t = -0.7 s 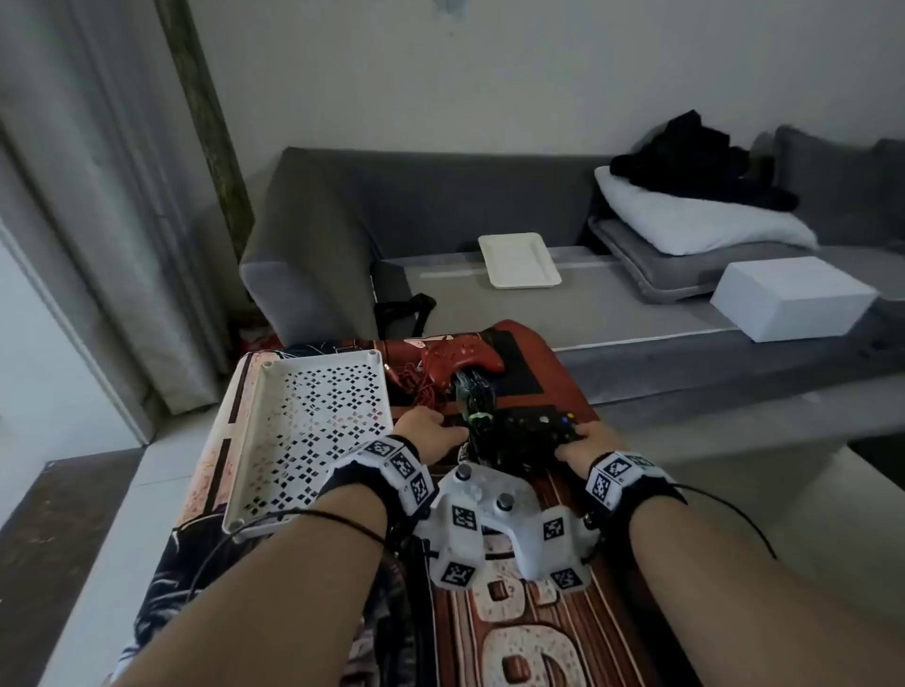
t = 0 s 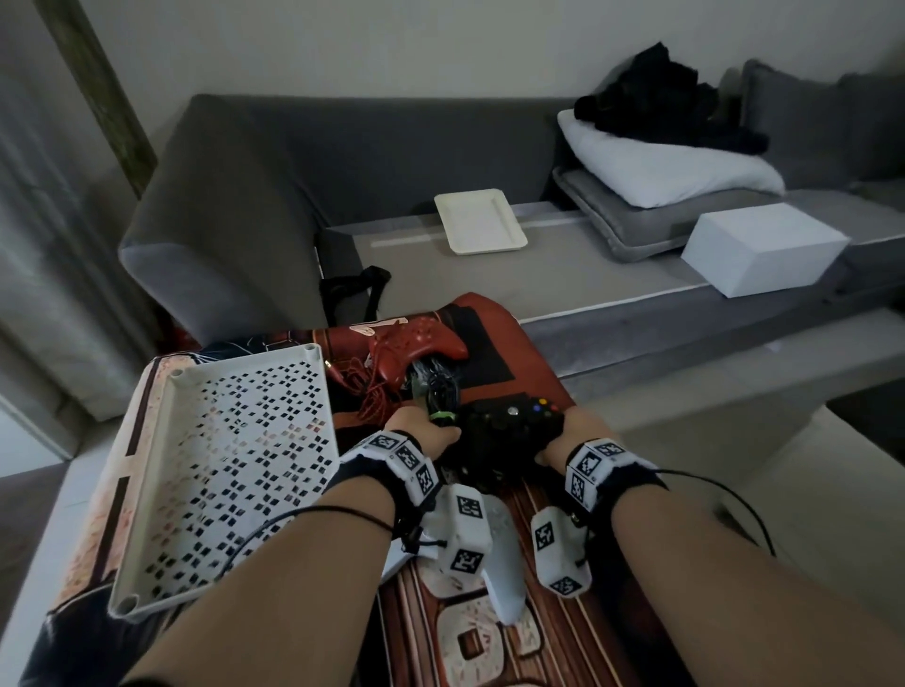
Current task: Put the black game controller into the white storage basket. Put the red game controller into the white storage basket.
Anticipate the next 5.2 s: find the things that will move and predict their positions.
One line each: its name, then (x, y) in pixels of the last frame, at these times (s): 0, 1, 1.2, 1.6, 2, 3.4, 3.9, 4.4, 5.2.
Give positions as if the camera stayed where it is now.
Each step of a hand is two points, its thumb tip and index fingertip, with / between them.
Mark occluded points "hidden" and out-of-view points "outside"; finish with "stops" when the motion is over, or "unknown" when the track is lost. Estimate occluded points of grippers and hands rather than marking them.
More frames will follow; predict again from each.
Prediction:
black game controller with bundled cable: (506, 428) (260, 368) (260, 374) (260, 377) (274, 371) (252, 374) stops
red game controller with red cable: (416, 343) (416, 343) (416, 343) (416, 343) (416, 343) (422, 359) (406, 378) (287, 419) (279, 426)
left hand: (461, 428)/(434, 449) (188, 382)/(172, 412) (192, 383)/(178, 408) (206, 392)/(178, 388) (244, 349)/(207, 339) (378, 388)/(383, 370) (299, 397)/(310, 360) (174, 441)/(194, 406) (175, 453)/(184, 411)
right hand: (535, 457)/(552, 442) (292, 382)/(320, 370) (279, 393)/(304, 377) (283, 388)/(317, 356) (321, 349)/(347, 329) (450, 373)/(475, 372) (428, 392)/(460, 383) (310, 420)/(338, 430) (280, 456)/(330, 430)

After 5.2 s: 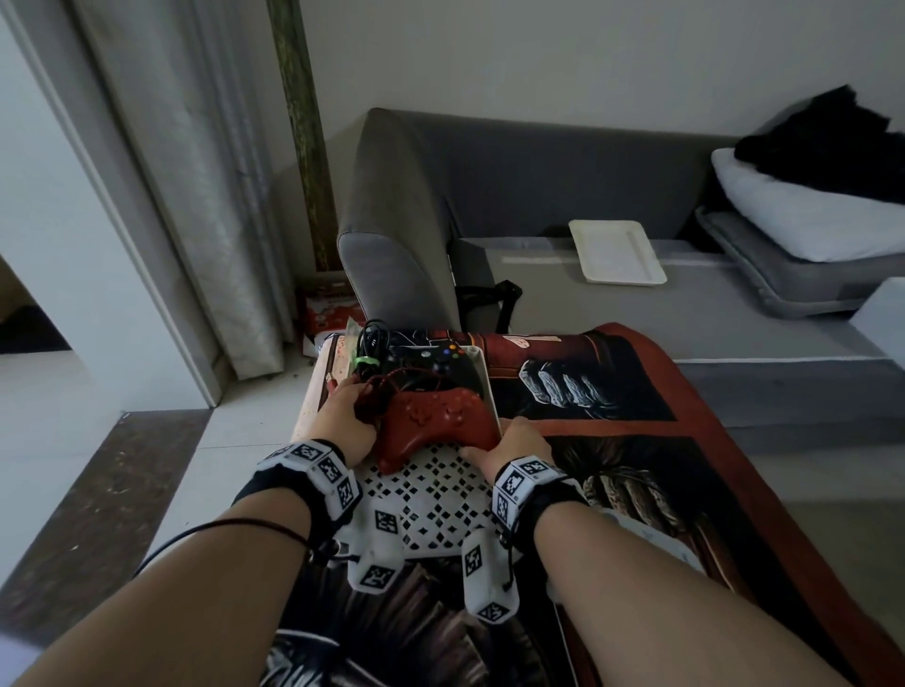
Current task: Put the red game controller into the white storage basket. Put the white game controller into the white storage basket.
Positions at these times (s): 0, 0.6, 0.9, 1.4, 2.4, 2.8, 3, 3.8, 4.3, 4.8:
white game controller: (653, 538) (653, 538) (684, 616) (698, 621) (606, 570) (507, 545) (462, 530) (425, 507) stops
left hand: (369, 425)/(374, 388) (504, 464)/(489, 429) (608, 541)/(580, 503) (581, 565)/(551, 546) (516, 546)/(499, 541) (448, 518)/(431, 513) (420, 516)/(404, 519) (394, 517)/(384, 520) (383, 520)/(372, 513) (373, 519)/(360, 505)
right hand: (454, 449)/(494, 435) (587, 467)/(617, 484) (676, 560)/(696, 558) (672, 633)/(692, 630) (594, 585)/(616, 558) (527, 550)/(559, 544) (496, 536)/(519, 524) (471, 509)/(484, 493) (459, 512)/(480, 474) (457, 518)/(484, 474)

